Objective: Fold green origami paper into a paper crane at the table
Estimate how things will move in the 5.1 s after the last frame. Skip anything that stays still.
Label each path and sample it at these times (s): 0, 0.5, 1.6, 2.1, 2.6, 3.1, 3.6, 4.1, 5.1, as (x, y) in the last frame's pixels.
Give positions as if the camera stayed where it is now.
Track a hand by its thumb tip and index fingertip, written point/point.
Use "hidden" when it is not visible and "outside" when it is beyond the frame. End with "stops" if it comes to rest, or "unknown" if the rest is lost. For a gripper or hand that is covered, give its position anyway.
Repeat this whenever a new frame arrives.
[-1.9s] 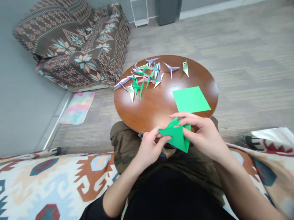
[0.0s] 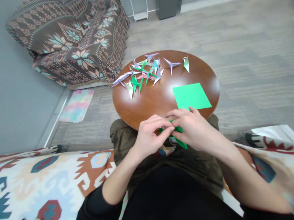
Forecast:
creased green origami paper: (177, 134) (170, 134) (163, 120) (160, 110) (156, 112) (147, 108) (159, 112) (162, 124) (167, 127)
left hand: (174, 127)/(174, 131) (168, 125)/(166, 132) (139, 115)/(145, 120) (168, 111)/(167, 109) (162, 109)/(163, 107) (159, 106)/(155, 104) (172, 114)/(167, 111) (165, 126)/(161, 106) (170, 122)/(160, 120)
right hand: (173, 130)/(168, 133) (168, 130)/(167, 135) (168, 119)/(172, 124) (166, 113)/(168, 118) (162, 113)/(163, 118) (168, 117)/(168, 121) (171, 113)/(172, 115) (173, 125)/(174, 127) (178, 113)/(175, 110)

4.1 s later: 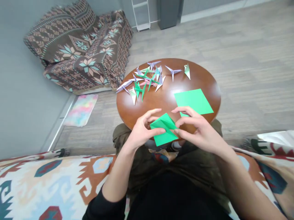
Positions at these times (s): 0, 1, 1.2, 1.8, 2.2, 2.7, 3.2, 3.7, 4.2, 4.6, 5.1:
creased green origami paper: (165, 129) (169, 132) (169, 134) (171, 136) (170, 138) (165, 137) (164, 134) (168, 133) (170, 131) (167, 135) (167, 135)
left hand: (167, 131)/(163, 111) (172, 127)/(163, 125) (173, 128)/(163, 126) (173, 130)/(165, 127) (173, 129)/(168, 127) (169, 134)/(161, 124) (167, 135)/(164, 123) (156, 133)/(155, 123) (156, 131)/(157, 132) (158, 132)/(160, 129) (165, 131)/(160, 137)
right hand: (175, 130)/(176, 132) (180, 118)/(178, 116) (174, 126)/(173, 121) (176, 127)/(176, 130) (177, 129)/(178, 134) (173, 133)/(176, 136) (172, 136)/(173, 138) (175, 132)/(178, 136) (177, 130)/(182, 135) (175, 135)/(175, 139) (173, 139)/(176, 143)

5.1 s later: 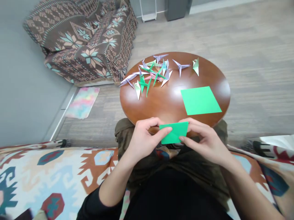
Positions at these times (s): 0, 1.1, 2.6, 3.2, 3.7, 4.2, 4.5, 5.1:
left hand: (172, 128)/(167, 134) (170, 124)/(165, 124) (167, 137)/(165, 139) (160, 136)/(161, 137) (173, 133)/(171, 125) (176, 135)/(173, 125) (172, 131)/(173, 130) (183, 131)/(174, 127)
right hand: (179, 137)/(182, 141) (179, 135)/(181, 140) (177, 137)/(179, 140) (186, 132)/(190, 135) (181, 127)/(182, 123) (177, 132)/(176, 129) (179, 134)/(180, 138) (182, 133)/(186, 137)

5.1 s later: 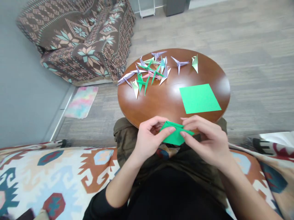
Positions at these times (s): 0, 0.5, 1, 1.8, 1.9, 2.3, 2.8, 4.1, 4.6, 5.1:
left hand: (181, 131)/(172, 126) (181, 131)/(174, 130) (175, 125)/(171, 127) (172, 125)/(172, 124) (175, 128)/(173, 126) (178, 126)/(174, 127) (173, 124)/(170, 132) (171, 127)/(170, 120) (168, 126)/(169, 124) (172, 125)/(168, 124)
right hand: (181, 133)/(184, 137) (181, 135)/(184, 136) (181, 136)/(185, 139) (180, 135)/(184, 139) (180, 135)/(184, 138) (179, 133)/(180, 132) (177, 134)/(180, 140) (181, 131)/(182, 127) (176, 129)/(182, 127) (176, 131)/(181, 128)

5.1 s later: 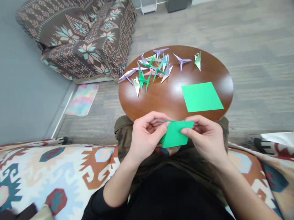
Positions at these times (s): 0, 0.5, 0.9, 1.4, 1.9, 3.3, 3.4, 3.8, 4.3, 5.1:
creased green origami paper: (176, 133) (177, 133) (177, 134) (179, 134) (184, 132) (170, 123) (168, 123) (173, 125) (176, 125) (169, 121)
left hand: (175, 123)/(170, 122) (180, 127)/(170, 121) (180, 125)/(173, 123) (179, 126)/(172, 124) (179, 130)/(179, 124) (165, 125)/(162, 129) (162, 125)/(160, 128) (168, 128)/(165, 131) (160, 124)/(161, 125) (168, 118)/(171, 119)
right hand: (179, 128)/(183, 126) (175, 129)/(182, 126) (176, 130)/(182, 126) (175, 131)/(181, 123) (175, 130)/(184, 119) (179, 129)/(191, 119) (182, 127)/(194, 118) (174, 129)/(177, 131) (178, 126)/(180, 129) (173, 131)/(172, 123)

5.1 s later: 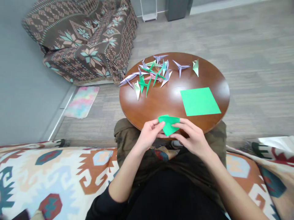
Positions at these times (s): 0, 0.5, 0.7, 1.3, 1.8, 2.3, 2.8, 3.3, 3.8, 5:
creased green origami paper: (169, 125) (173, 125) (169, 125) (170, 123) (166, 129) (168, 125) (167, 123) (171, 126) (166, 130) (174, 118)
left hand: (168, 122)/(170, 123) (166, 123)/(167, 125) (167, 131)/(169, 119) (170, 124)/(164, 115) (163, 122)/(164, 117) (156, 118)/(158, 116) (162, 122)/(159, 117) (167, 122)/(164, 110) (168, 124)/(167, 114) (141, 103)/(141, 94)
right hand: (172, 134)/(171, 127) (178, 127)/(180, 132) (178, 129)/(180, 133) (178, 127)/(173, 123) (175, 126)/(180, 123) (181, 121)/(185, 116) (183, 119)/(189, 116) (176, 127)/(182, 121) (185, 127)/(181, 122) (186, 123)/(186, 118)

